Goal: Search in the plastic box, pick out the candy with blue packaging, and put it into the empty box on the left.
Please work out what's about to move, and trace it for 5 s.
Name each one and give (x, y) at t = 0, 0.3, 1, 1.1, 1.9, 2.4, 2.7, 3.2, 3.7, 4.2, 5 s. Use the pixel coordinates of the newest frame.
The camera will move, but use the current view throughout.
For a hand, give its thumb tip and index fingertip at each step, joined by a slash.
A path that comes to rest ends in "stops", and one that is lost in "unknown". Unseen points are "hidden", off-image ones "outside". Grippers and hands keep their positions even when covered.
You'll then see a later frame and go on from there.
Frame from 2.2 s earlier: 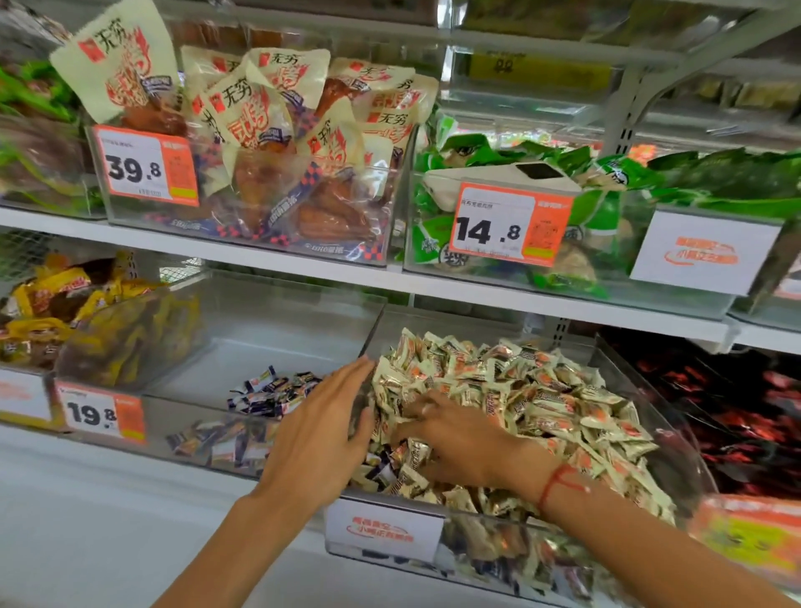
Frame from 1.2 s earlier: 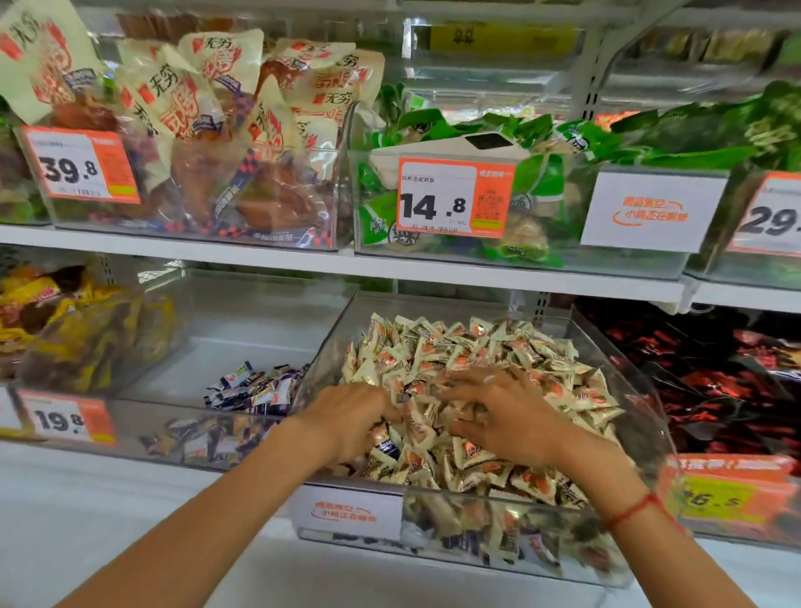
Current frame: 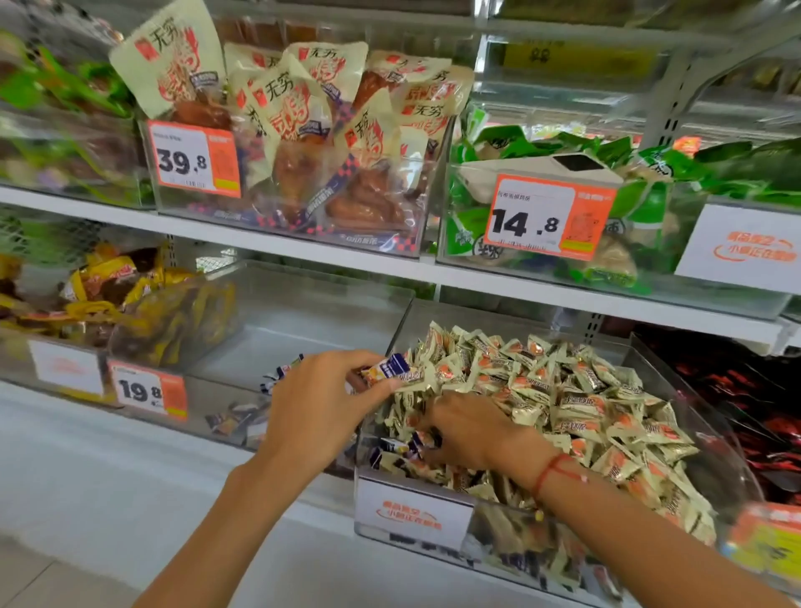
blue wrapped candy: (386, 369) (401, 368) (407, 358) (377, 334) (316, 365) hidden hidden hidden hidden hidden hidden
blue wrapped candies: hidden (462, 424) (460, 409) (438, 431) (357, 347) hidden hidden hidden hidden hidden hidden
blue wrapped candy: hidden hidden hidden hidden hidden hidden hidden (418, 430) (441, 358) (372, 329) hidden
left hand: (404, 376)/(398, 358) (423, 371)/(415, 345) (419, 369)/(418, 344) (386, 345)/(386, 324) (317, 366)/(325, 356) (379, 382)/(392, 363) (378, 406)/(387, 352) (379, 402)/(391, 358) (443, 390)/(432, 333) (381, 355)/(365, 314) (366, 382)/(383, 371)
right hand: (417, 452)/(416, 427) (452, 439)/(452, 427) (443, 418)/(430, 414) (426, 434)/(419, 425) (337, 353)/(336, 333) (403, 455)/(378, 431) (410, 452)/(379, 422) (415, 444)/(416, 435) (442, 380)/(433, 375) (386, 337)/(368, 323) (393, 481)/(376, 449)

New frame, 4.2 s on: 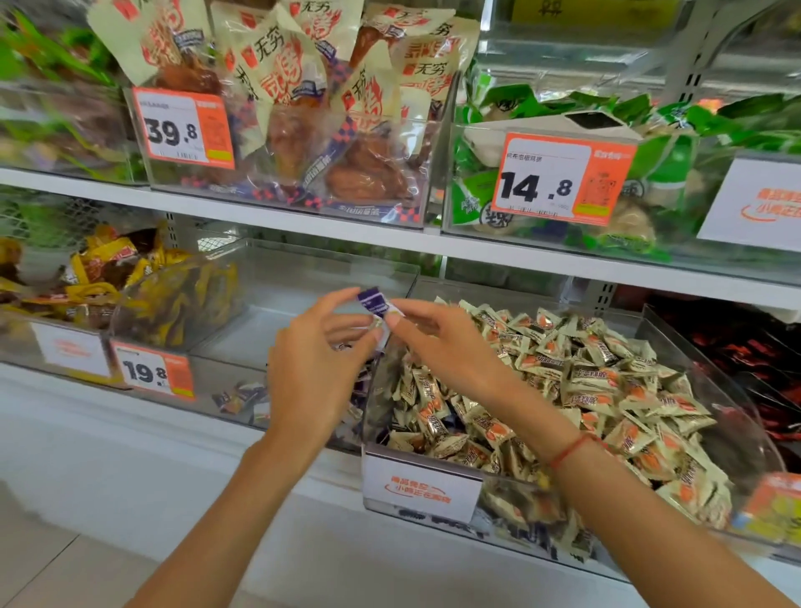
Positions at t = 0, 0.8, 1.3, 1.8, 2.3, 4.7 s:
blue wrapped candy: hidden hidden (454, 356) (513, 339) (461, 313) hidden
beige wrapped candies: hidden hidden (455, 374) (538, 355) (568, 306) hidden
left hand: (385, 331)/(367, 289) (371, 359)/(388, 348) (425, 364)/(436, 327) (513, 355)/(523, 340) (467, 300)/(470, 303) (384, 382)/(394, 325)
right hand: (390, 313)/(371, 299) (401, 458)/(383, 427) (458, 384)/(478, 393) (522, 356)/(543, 378) (551, 312)/(566, 330) (436, 518)/(387, 505)

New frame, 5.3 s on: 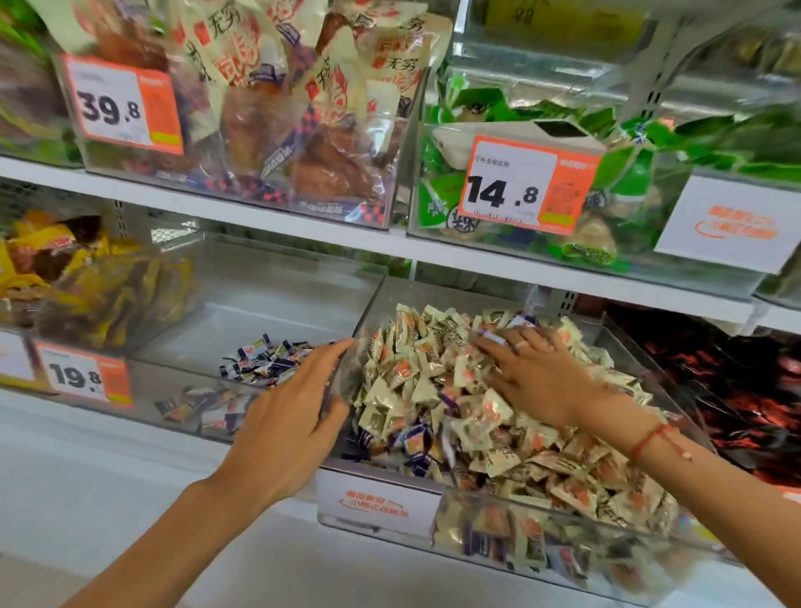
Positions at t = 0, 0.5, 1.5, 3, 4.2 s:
blue wrapped candy: hidden hidden (466, 375) (265, 331) hidden
left hand: (345, 394)/(354, 334) (352, 390)/(360, 329) (493, 383)/(474, 379) (292, 332)/(268, 334) (384, 374)/(412, 362)
right hand: (481, 367)/(471, 330) (453, 405)/(416, 387) (546, 366)/(535, 338) (388, 323)/(360, 304) (482, 395)/(456, 362)

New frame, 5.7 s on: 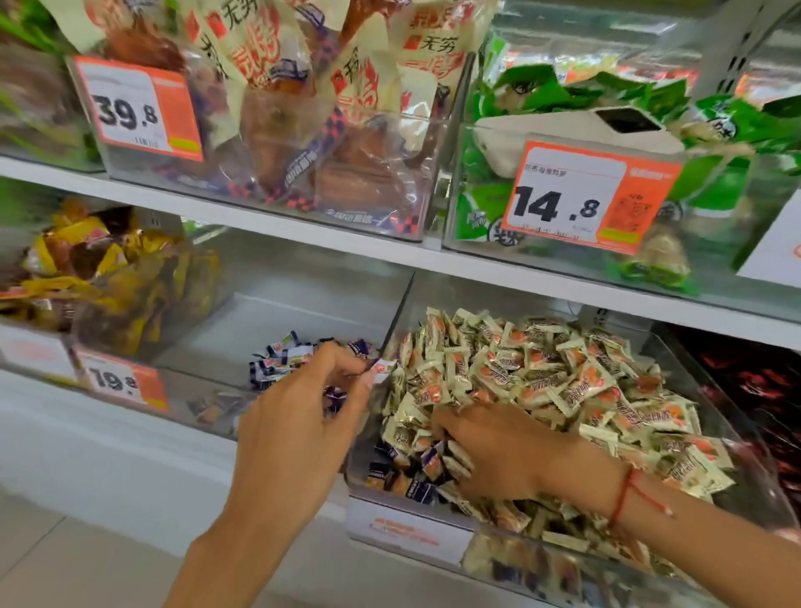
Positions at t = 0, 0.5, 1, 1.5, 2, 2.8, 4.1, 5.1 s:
blue wrapped candy: (379, 369) (376, 364) (365, 363) (384, 373) (377, 377) (285, 312) hidden hidden
blue wrapped candies: hidden hidden hidden hidden (404, 482) (381, 331) hidden hidden
left hand: (380, 375)/(370, 377) (377, 367)/(372, 369) (367, 369)/(361, 370) (383, 380)/(378, 377) (380, 383)/(373, 380) (273, 309)/(275, 310) (373, 404)/(376, 357) (467, 513)/(444, 452)
right hand: (449, 474)/(433, 423) (458, 453)/(450, 416) (438, 394)/(419, 369) (427, 506)/(368, 482) (401, 497)/(383, 463) (361, 323)/(357, 314) (441, 498)/(421, 459) (521, 438)/(513, 410)

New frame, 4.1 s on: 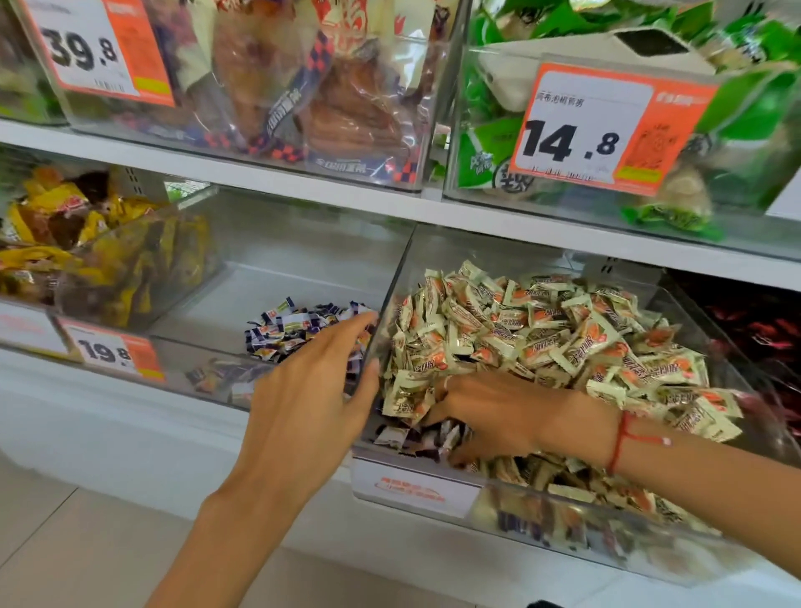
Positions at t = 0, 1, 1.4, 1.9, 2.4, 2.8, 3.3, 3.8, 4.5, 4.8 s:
blue wrapped candy: hidden (537, 379) (541, 376) (522, 339) hidden hidden hidden hidden hidden hidden
blue wrapped candies: hidden (468, 434) (490, 415) (378, 294) (316, 329) hidden hidden hidden hidden hidden
blue wrapped candies: hidden hidden hidden hidden hidden hidden hidden hidden (418, 444) (435, 412)
left hand: (374, 365)/(375, 317) (471, 470)/(447, 412) (493, 424)/(481, 407) (381, 297)/(369, 285) (302, 331)/(298, 310) (395, 344)/(392, 327) (384, 367)/(393, 330) (381, 361)/(392, 328) (375, 361)/(386, 321) (374, 363)/(385, 322)
right hand: (445, 456)/(424, 419) (524, 395)/(516, 368) (524, 392)/(517, 364) (502, 356)/(493, 328) (344, 326)/(322, 303) (424, 426)/(402, 408) (468, 374)/(473, 361) (428, 422)/(402, 409) (415, 454)/(390, 436) (420, 431)/(405, 406)

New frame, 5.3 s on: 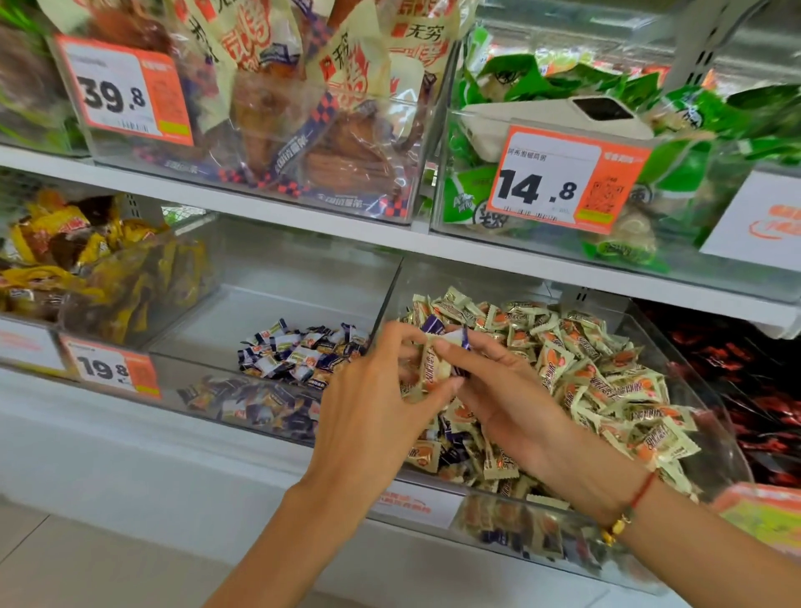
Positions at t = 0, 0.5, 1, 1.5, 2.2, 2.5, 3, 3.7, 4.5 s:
blue wrapped candies: (447, 332) (492, 344) (335, 304) hidden hidden hidden hidden hidden hidden
beige wrapped candy: (429, 366) (450, 411) hidden hidden hidden hidden hidden hidden hidden
blue wrapped candy: hidden hidden hidden hidden hidden (498, 395) (531, 410) hidden hidden
left hand: (471, 382)/(435, 334) (439, 446)/(458, 402) (284, 355)/(286, 336) (288, 367)/(288, 381) (444, 388)/(468, 376) (437, 427)/(463, 395) (435, 443)/(434, 420) (373, 326)/(378, 315) (386, 363)/(386, 312)
right hand: (439, 353)/(439, 335) (505, 340)/(491, 319) (324, 317)/(320, 296) (404, 359)/(392, 354) (458, 415)/(458, 397) (500, 395)/(479, 371) (519, 419)/(516, 418) (431, 345)/(420, 332) (468, 409)/(464, 348)

